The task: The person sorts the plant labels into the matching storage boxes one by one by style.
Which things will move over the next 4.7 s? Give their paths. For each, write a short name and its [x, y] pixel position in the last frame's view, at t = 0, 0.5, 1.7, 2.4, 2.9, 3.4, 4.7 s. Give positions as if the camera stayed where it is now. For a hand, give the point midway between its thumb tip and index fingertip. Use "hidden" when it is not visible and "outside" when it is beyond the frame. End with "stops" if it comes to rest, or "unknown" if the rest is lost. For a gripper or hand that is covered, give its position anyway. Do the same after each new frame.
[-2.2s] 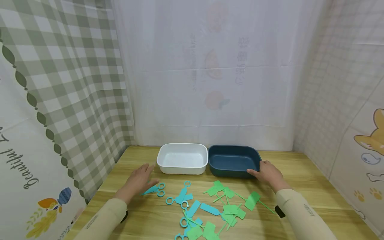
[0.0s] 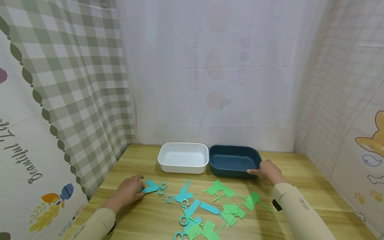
blue ring-hook plant label: [153, 189] [158, 181] [183, 157] [180, 164] stops
left hand: [147, 193] [152, 186] [178, 160] [178, 162] [169, 161] [159, 163] [151, 183]

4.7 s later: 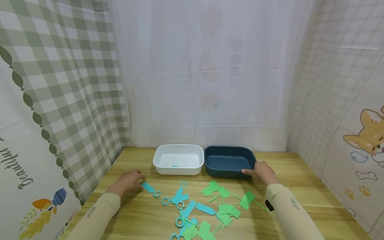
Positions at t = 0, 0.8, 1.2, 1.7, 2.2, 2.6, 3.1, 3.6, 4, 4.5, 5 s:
blue ring-hook plant label: [149, 189] [151, 189] [151, 189] [152, 188] [149, 184] [145, 179] [142, 170] [144, 159] [162, 159] [175, 166] [175, 166]
left hand: [146, 186] [146, 190] [144, 190] [143, 192] [139, 191] [136, 187] [135, 178] [137, 168] [154, 165] [171, 163] [173, 166]

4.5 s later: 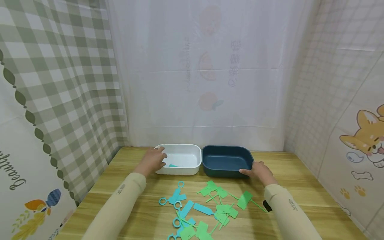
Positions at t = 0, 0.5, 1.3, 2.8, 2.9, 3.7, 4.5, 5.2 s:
blue ring-hook plant label: [176, 199] [176, 199] [176, 199] [176, 199] [176, 199] [176, 194] [177, 183] [175, 165]
left hand: [168, 163] [171, 166] [171, 183] [164, 204] [164, 204] [165, 194] [167, 184] [166, 168]

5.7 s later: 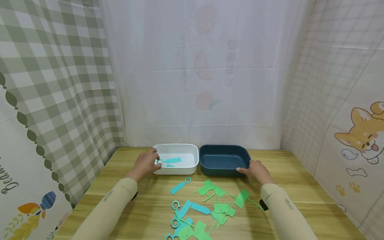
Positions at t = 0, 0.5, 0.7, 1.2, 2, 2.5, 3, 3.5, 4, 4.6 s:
green T-shaped plant label: [184, 230] [184, 230] [184, 230] [184, 230] [184, 230] [184, 230] [184, 230] [185, 230] [188, 220] [199, 191]
left hand: [162, 164] [165, 163] [166, 164] [169, 168] [173, 182] [177, 198] [178, 213] [178, 214] [179, 206] [186, 184]

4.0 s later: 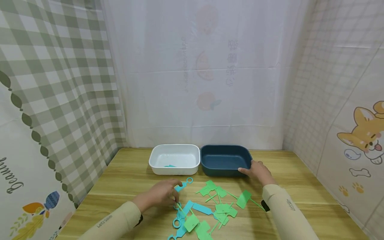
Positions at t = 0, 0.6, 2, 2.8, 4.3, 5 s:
green T-shaped plant label: [190, 220] [200, 191] [223, 168] stops
left hand: [180, 206] [187, 184] [208, 163] [205, 168] [180, 192] [177, 196]

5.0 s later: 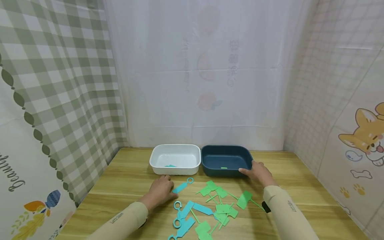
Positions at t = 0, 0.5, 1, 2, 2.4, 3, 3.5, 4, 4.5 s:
blue ring-hook plant label: [182, 187] [182, 187] [182, 189] [185, 181] [181, 169] [176, 158] [177, 159] [178, 164] [180, 167]
left hand: [177, 196] [176, 195] [174, 195] [177, 185] [174, 175] [170, 163] [171, 163] [174, 163] [178, 163]

